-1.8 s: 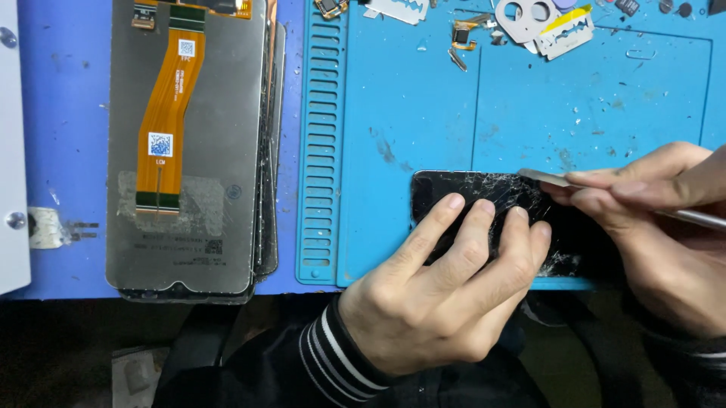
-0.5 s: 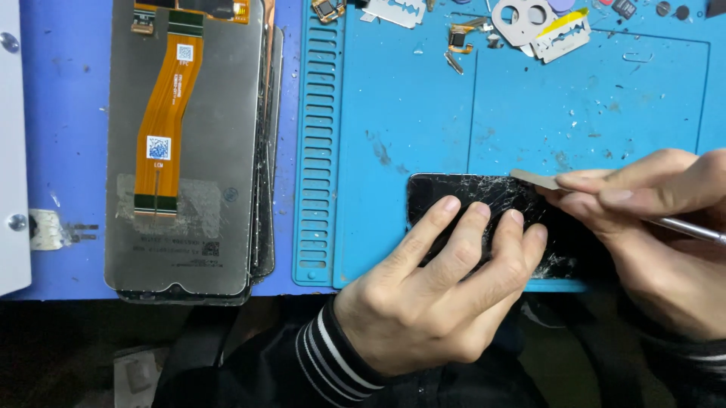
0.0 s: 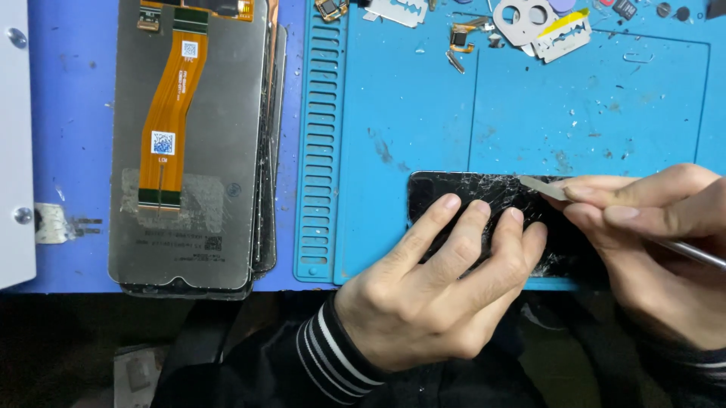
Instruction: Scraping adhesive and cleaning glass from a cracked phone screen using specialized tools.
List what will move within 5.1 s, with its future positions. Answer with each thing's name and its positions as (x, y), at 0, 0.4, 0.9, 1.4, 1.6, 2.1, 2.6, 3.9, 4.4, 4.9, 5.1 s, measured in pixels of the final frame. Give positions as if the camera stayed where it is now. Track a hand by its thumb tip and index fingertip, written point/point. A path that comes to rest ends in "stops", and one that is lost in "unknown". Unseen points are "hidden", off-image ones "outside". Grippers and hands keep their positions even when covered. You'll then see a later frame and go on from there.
metal scraper tool: (647, 233) (650, 236) (652, 237) (648, 230) (659, 225) (651, 240) (649, 262) (637, 242) (637, 234) (641, 235) (633, 239)
right hand: (584, 194)/(584, 219) (573, 193)/(603, 244) (580, 192)/(588, 221) (573, 190)/(615, 236) (586, 184)/(583, 202) (583, 198)/(591, 218) (574, 212)/(623, 233) (569, 200)/(578, 226) (576, 192)/(575, 214) (577, 193)/(578, 214) (561, 207)/(577, 226)

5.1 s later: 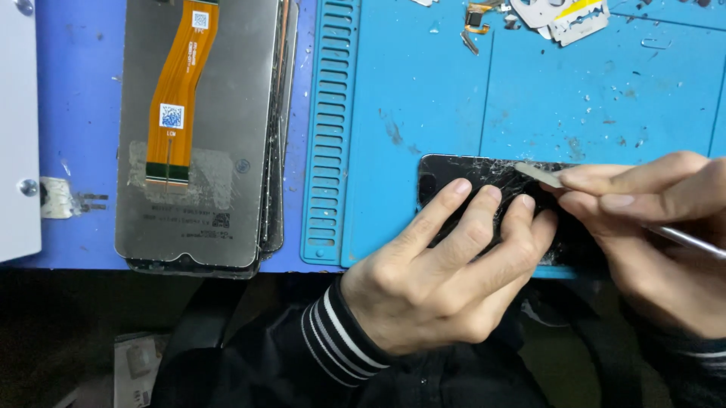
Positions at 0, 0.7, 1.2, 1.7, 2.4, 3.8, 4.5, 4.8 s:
metal scraper tool: (647, 224) (639, 227) (642, 240) (633, 236) (631, 245) (622, 237) (622, 237) (610, 249)
left hand: (527, 233)/(542, 209) (529, 244)/(541, 210) (522, 249)/(540, 214) (517, 242)/(532, 206) (523, 258)/(542, 213) (515, 249)/(528, 212) (519, 253)/(518, 221) (513, 257)/(512, 227)
right hand: (574, 192)/(589, 211) (566, 192)/(605, 220) (547, 194)/(600, 214) (570, 187)/(573, 214) (545, 200)/(558, 237) (536, 207)/(578, 213) (547, 202)/(589, 221) (534, 215)/(513, 203)

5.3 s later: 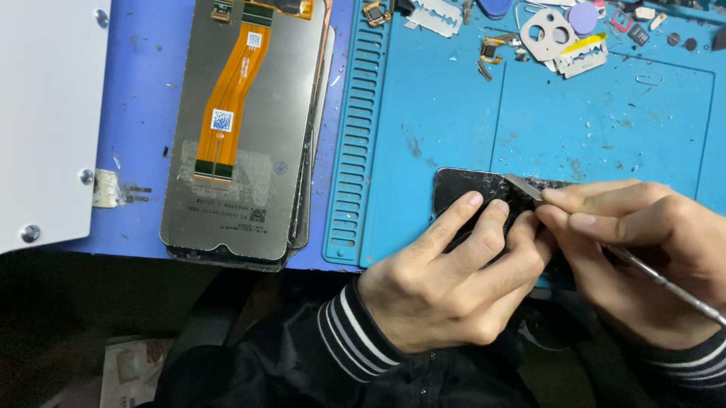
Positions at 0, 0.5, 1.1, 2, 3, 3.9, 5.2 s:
cracked phone screen: (530, 223) (528, 222) (527, 224) (525, 226) (511, 233) (522, 226) (535, 220)
metal scraper tool: (622, 254) (610, 251) (613, 255) (622, 262) outside (721, 224) (721, 224)
green and white toothbrush: hidden hidden hidden hidden (717, 222) outside outside
left hand: (525, 267)/(539, 225) (536, 264)/(524, 239) (524, 266)/(529, 232) (538, 259)/(549, 231) (553, 263)/(559, 250) (550, 263)/(552, 246) (542, 302)/(556, 301)
right hand: (552, 220)/(594, 235) (549, 223)/(555, 227) (541, 225)/(536, 222) (560, 232)/(558, 228) outside outside outside

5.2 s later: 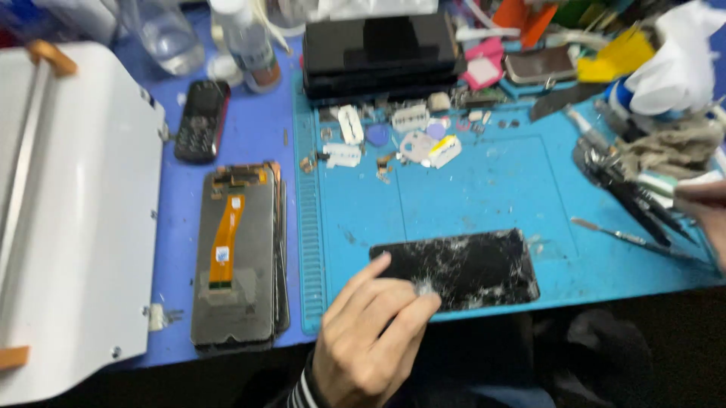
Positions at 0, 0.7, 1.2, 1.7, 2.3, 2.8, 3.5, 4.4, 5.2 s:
cracked phone screen: (454, 273) (454, 273) (454, 273) (454, 273) (454, 273) (464, 257) outside (430, 387) (428, 379)
green and white toothbrush: (667, 186) (654, 227) stops
dirty gray rag: (669, 147) (681, 151) (702, 123) outside (585, 317) (669, 272) (477, 271) (508, 277) (445, 198)
left hand: (422, 304)/(435, 302) (450, 282)/(426, 230) (451, 290)/(432, 235) (504, 360)/(484, 289) (529, 374)/(517, 331) (445, 294)/(424, 225) outside (410, 398)/(394, 389) (406, 389)/(391, 381)
right hand: (678, 197)/(677, 189) (666, 181)/(683, 153) (712, 112)/(719, 108) (681, 338)/(668, 304) (648, 387)/(599, 317) (649, 263)/(641, 229) (418, 224)/(421, 231) (533, 292)/(518, 292) (464, 186)/(444, 173)

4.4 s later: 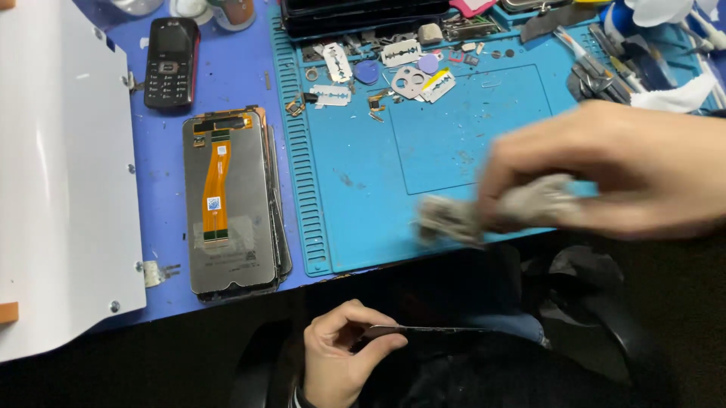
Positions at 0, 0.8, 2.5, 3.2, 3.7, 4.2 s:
dirty gray rag: (499, 212) (438, 138) (715, 351) (584, 205) (548, 159) (598, 219)
left hand: (406, 333)/(391, 325) (403, 327)/(388, 320) (416, 325)/(406, 315) (438, 336)/(426, 331) unknown
right hand: (523, 223)/(509, 229) (456, 125)/(437, 112) outside/(701, 362) (606, 186)/(575, 185) (538, 163)/(549, 125) (602, 214)/(589, 183)

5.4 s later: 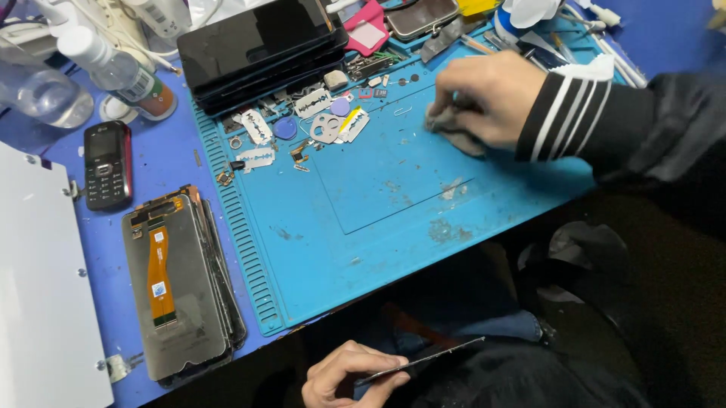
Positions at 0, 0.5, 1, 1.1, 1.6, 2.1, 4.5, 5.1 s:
cracked phone screen: (422, 360) (422, 367) (430, 376) (420, 374) (425, 393) (342, 234) (353, 223) (347, 224)
metal scraper tool: (542, 116) (542, 116) (542, 116) (542, 116) (542, 116) (542, 116) (475, 160) (435, 170)
dirty gray rag: (456, 128) (500, 151) (421, 132) (680, 356) (636, 268) (587, 128) hidden hidden
left hand: (411, 363)/(397, 359) (414, 369)/(402, 367) (420, 379)/(405, 377) (411, 383)/(397, 380) (381, 407)/(354, 402) (323, 255)/(261, 217) (357, 239)/(365, 222) (353, 248)/(363, 224)
right hand: (475, 128)/(465, 125) (533, 169)/(526, 166) (446, 137)/(426, 142) (583, 281)/(579, 293) (563, 234)/(572, 249) (578, 136)/(561, 125) (463, 131)/(455, 158) (420, 175)/(421, 178)

